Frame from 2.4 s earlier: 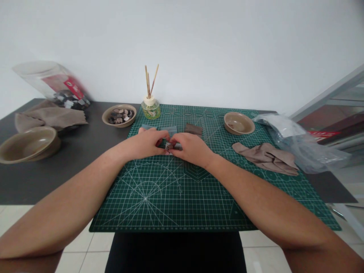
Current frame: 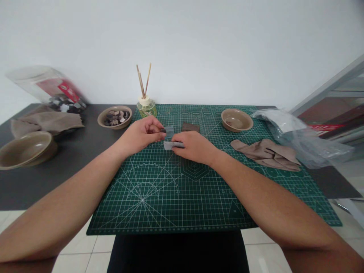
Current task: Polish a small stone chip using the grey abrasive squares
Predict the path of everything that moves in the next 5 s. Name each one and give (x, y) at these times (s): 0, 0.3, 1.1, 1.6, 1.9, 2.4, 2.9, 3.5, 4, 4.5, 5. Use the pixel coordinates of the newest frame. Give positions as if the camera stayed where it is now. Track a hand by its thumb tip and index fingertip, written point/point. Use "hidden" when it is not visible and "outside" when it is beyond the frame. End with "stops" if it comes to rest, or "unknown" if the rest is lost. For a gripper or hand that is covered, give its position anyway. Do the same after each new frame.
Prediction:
grey abrasive square: (172, 145) (172, 144) (173, 144) (174, 144) (172, 146) (170, 131) stops
right hand: (173, 148)/(173, 149) (175, 147)/(174, 148) (174, 146)/(172, 145) (176, 147)/(174, 145) (175, 148)/(173, 148) (176, 135)/(164, 131) (172, 139)/(161, 130) (172, 137)/(162, 128) stops

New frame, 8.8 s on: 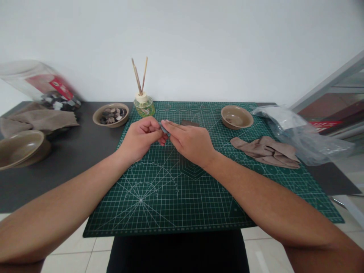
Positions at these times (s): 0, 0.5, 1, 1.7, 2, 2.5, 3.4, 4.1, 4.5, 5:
grey abrasive square: (164, 129) (166, 128) (164, 131) (175, 124) (175, 129) stops
right hand: (171, 134)/(159, 122) (173, 133)/(162, 122) (171, 134)/(158, 123) (181, 125)/(169, 117) (177, 128)/(168, 124) (171, 130)/(165, 128) (170, 130)/(170, 131) (167, 131)/(173, 129) stops

